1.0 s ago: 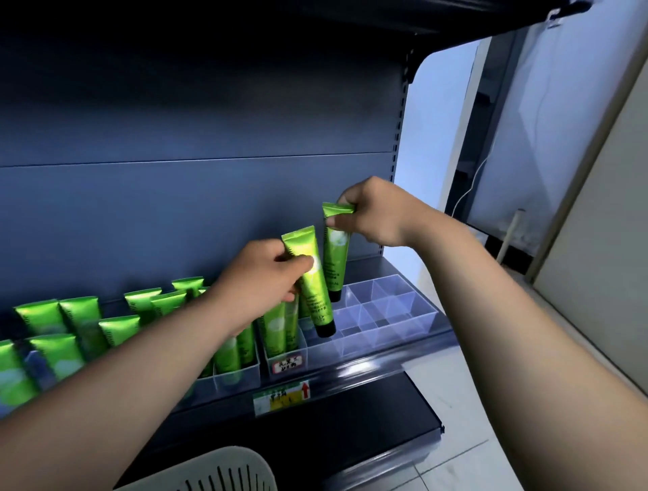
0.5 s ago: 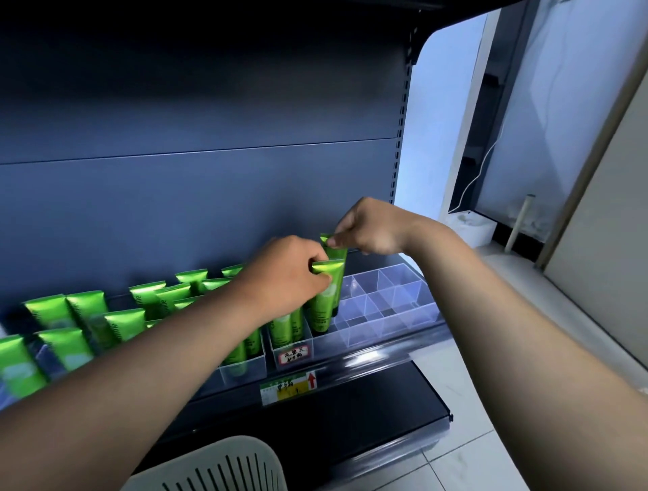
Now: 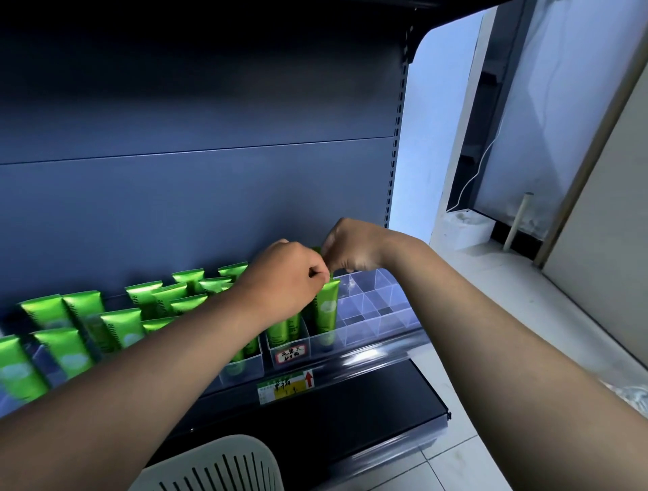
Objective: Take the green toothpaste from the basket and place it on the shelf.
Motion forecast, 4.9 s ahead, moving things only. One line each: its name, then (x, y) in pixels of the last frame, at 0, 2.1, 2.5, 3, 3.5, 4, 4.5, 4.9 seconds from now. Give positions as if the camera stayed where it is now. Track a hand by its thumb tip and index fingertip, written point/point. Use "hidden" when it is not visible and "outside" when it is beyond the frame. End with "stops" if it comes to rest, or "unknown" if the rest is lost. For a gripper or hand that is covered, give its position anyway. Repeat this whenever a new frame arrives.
green toothpaste tube: hidden hidden outside outside outside (213, 380) (357, 221) (348, 260)
green toothpaste tube: hidden outside outside outside outside (336, 235) (346, 227) (349, 223)
right hand: (327, 274)/(329, 275) outside outside outside (146, 440)/(172, 464) (347, 181)/(355, 201) (367, 186)/(363, 194) (348, 211)/(345, 214)

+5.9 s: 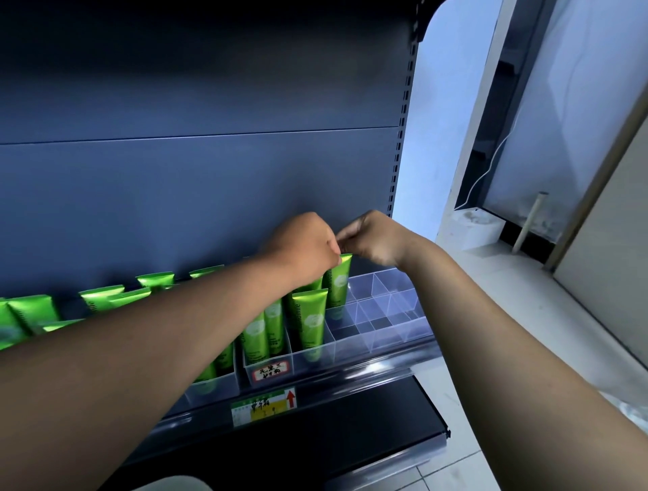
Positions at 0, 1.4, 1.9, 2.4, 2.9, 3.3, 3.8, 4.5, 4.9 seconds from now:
green toothpaste tube: (338, 281) (335, 267) stops
green toothpaste tube: outside outside outside outside outside outside (52, 476) (141, 477) (216, 380)
left hand: (338, 259)/(337, 264) outside outside unknown
right hand: (340, 250)/(331, 250) outside outside outside outside outside (38, 461)/(97, 435) (158, 418)/(179, 439) (228, 306)/(245, 345)

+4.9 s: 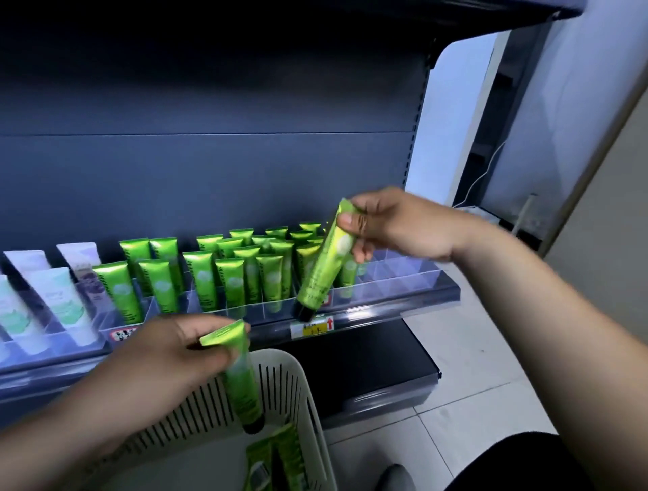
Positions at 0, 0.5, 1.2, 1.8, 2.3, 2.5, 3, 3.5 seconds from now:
green toothpaste tube: (239, 377) (377, 246) (379, 244) (378, 262) stops
green toothpaste tube: (328, 259) (396, 211) hidden hidden hidden hidden hidden (370, 234)
left hand: (241, 351)/(257, 329) (372, 223)/(374, 220) (383, 217)/(387, 217) (383, 243)/(386, 242) (381, 239)/(382, 243) (384, 239)/(382, 243) (380, 233)/(375, 231) (284, 303)/(278, 301)
right hand: (337, 222)/(342, 244) (395, 176)/(398, 187) (401, 219)/(381, 221) (384, 232)/(378, 229) (381, 234)/(374, 231) (381, 234)/(375, 230) (379, 235)/(373, 228) (346, 228)/(346, 224)

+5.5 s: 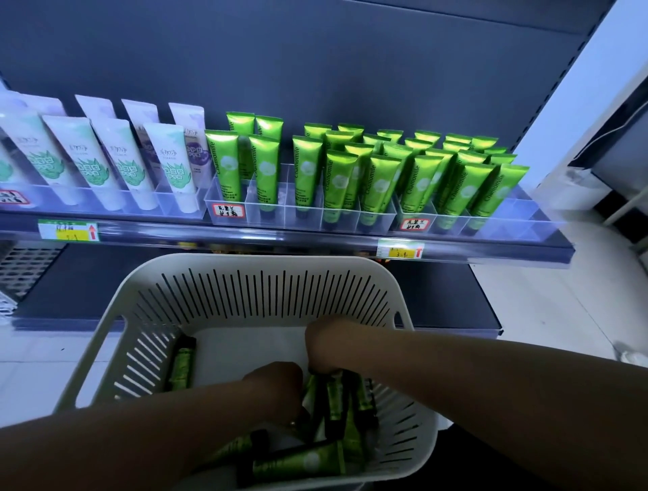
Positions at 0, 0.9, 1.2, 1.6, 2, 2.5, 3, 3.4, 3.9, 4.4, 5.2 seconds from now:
green toothpaste tube: hidden (281, 355) (285, 355) (384, 268) (508, 190) (577, 132) (537, 149) (521, 169) (514, 178) (526, 163) (526, 163)
green toothpaste tube: (334, 395) (325, 325) (333, 310) (442, 193) (547, 84) (595, 74) hidden hidden hidden (514, 146) (514, 146)
left hand: (303, 416)/(285, 406) (268, 346)/(272, 344) (284, 334)/(286, 339) (383, 237)/(380, 235) (504, 141)/(497, 144) (592, 90)/(586, 87) (547, 116)/(538, 112) (530, 144)/(530, 141) (525, 158)/(520, 150) (527, 141)/(520, 138) (242, 408)/(248, 383)
right hand: (321, 360)/(330, 348) (320, 303)/(315, 298) (332, 273)/(324, 270) (447, 127)/(449, 139) (573, 21)/(574, 45) (610, 48)/(606, 53) (563, 109)/(549, 112) (541, 140)/(524, 143) (530, 149)/(521, 146) (544, 80)/(536, 82) (310, 378)/(303, 359)

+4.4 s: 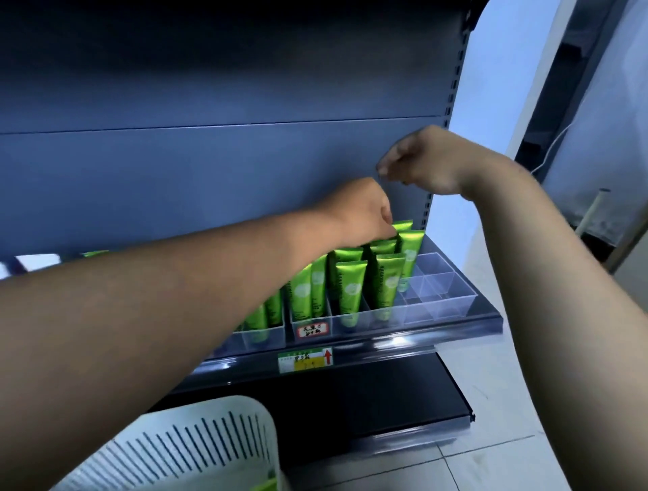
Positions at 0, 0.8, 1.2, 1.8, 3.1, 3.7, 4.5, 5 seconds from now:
green toothpaste tube: outside outside outside outside outside (425, 264) (426, 259) (420, 281)
green toothpaste tube: outside outside outside outside (216, 369) (447, 217) (409, 272) hidden
left hand: (391, 229)/(386, 226) outside unknown
right hand: (384, 172)/(379, 175) outside unknown

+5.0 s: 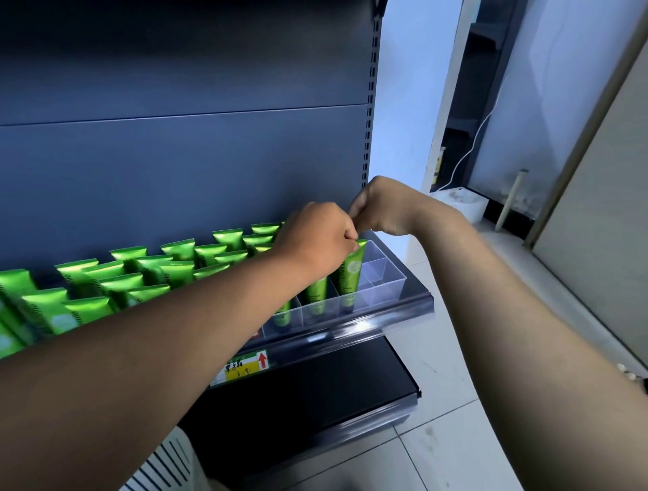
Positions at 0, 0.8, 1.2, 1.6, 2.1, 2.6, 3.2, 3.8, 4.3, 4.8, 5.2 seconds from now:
green toothpaste tube: (350, 271) (353, 271) (336, 277) stops
green toothpaste tube: outside outside outside outside outside outside outside outside outside outside (173, 440)
green toothpaste tube: outside outside outside outside outside outside outside outside outside (117, 418) (321, 278)
left hand: (359, 244)/(355, 246) (361, 239)/(357, 241) (353, 237)/(342, 238) (198, 339)/(187, 345) outside outside outside outside outside outside/(49, 471) (211, 363)/(181, 378)
right hand: (357, 233)/(348, 231) (356, 229)/(352, 226) (356, 210)/(351, 209) (185, 242)/(187, 230) outside outside outside outside outside/(42, 459) (138, 322)/(145, 332) (311, 201)/(330, 212)

